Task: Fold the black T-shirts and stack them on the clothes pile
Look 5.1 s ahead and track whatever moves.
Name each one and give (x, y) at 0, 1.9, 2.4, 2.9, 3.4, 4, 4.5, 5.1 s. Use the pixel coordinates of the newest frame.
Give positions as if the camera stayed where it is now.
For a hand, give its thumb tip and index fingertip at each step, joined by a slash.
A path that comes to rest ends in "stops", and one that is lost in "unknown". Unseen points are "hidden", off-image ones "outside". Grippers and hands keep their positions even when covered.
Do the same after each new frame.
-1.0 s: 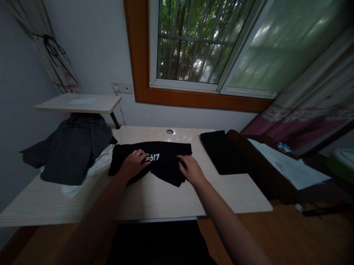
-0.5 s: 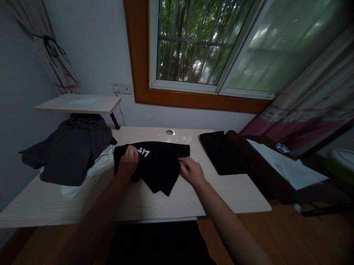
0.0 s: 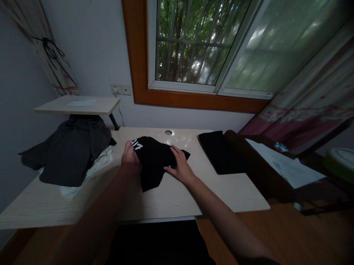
black T-shirt with white lettering: (155, 158) hidden (74, 127) (75, 124) (80, 126) (77, 125) stops
right hand: (165, 168)/(171, 147) (174, 153)/(170, 157) (171, 155)/(167, 159) (170, 157)/(166, 161) (169, 158)/(165, 161) (175, 156)/(172, 156) (208, 158)/(210, 149) (215, 160)/(217, 156)

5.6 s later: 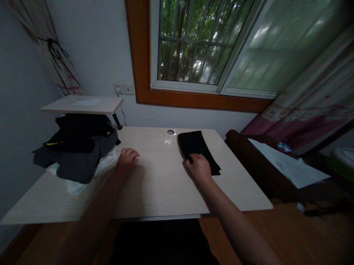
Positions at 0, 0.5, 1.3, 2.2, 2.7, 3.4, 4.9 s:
black T-shirt with pink lettering: (197, 151) (185, 154) (184, 154) (174, 160) (176, 158) (173, 157) (172, 157)
left hand: (135, 158)/(140, 157) (135, 158)/(140, 157) (134, 158)/(140, 157) (147, 166)/(149, 157) (142, 161)/(147, 151) (125, 159)/(125, 163) (124, 155)/(127, 157)
right hand: (190, 160)/(188, 156) (193, 160)/(192, 154) (195, 157)/(192, 150) (182, 167)/(181, 159) (208, 151)/(206, 147) (204, 156)/(200, 154) (202, 166)/(203, 163)

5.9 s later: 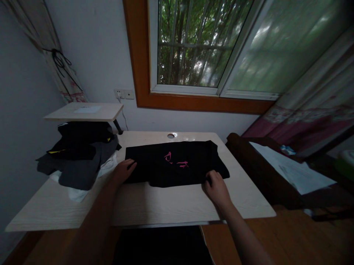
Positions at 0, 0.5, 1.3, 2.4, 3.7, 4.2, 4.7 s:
black T-shirt with pink lettering: (174, 163) (169, 168) (162, 167) (164, 162) (166, 163) (164, 164) (163, 164)
left hand: (136, 163)/(136, 166) (131, 172)/(130, 180) (155, 161)/(163, 157) (149, 159)/(155, 155) (141, 130)/(143, 128) (158, 155)/(162, 150) (154, 152)/(155, 153)
right hand: (209, 182)/(207, 180) (207, 181)/(204, 179) (189, 160)/(181, 156) (190, 159)/(186, 157) (196, 156)/(194, 153) (180, 162)/(179, 162) (182, 163)/(177, 151)

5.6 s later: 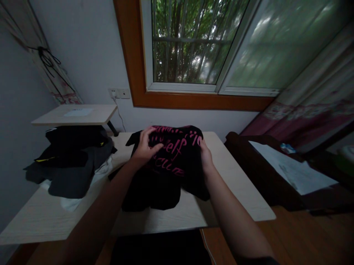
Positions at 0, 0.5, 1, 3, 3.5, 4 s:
black T-shirt with pink lettering: (167, 160) (170, 162) (155, 162) (69, 142) (69, 146) (72, 152)
left hand: (162, 145)/(155, 129) (159, 158)/(162, 150) (150, 148)/(152, 144) (80, 143)/(75, 134) (74, 132)/(65, 116) (89, 140)/(81, 133)
right hand: (198, 136)/(192, 133) (198, 144)/(190, 138) (164, 160)/(163, 149) (167, 179)/(162, 178) stops

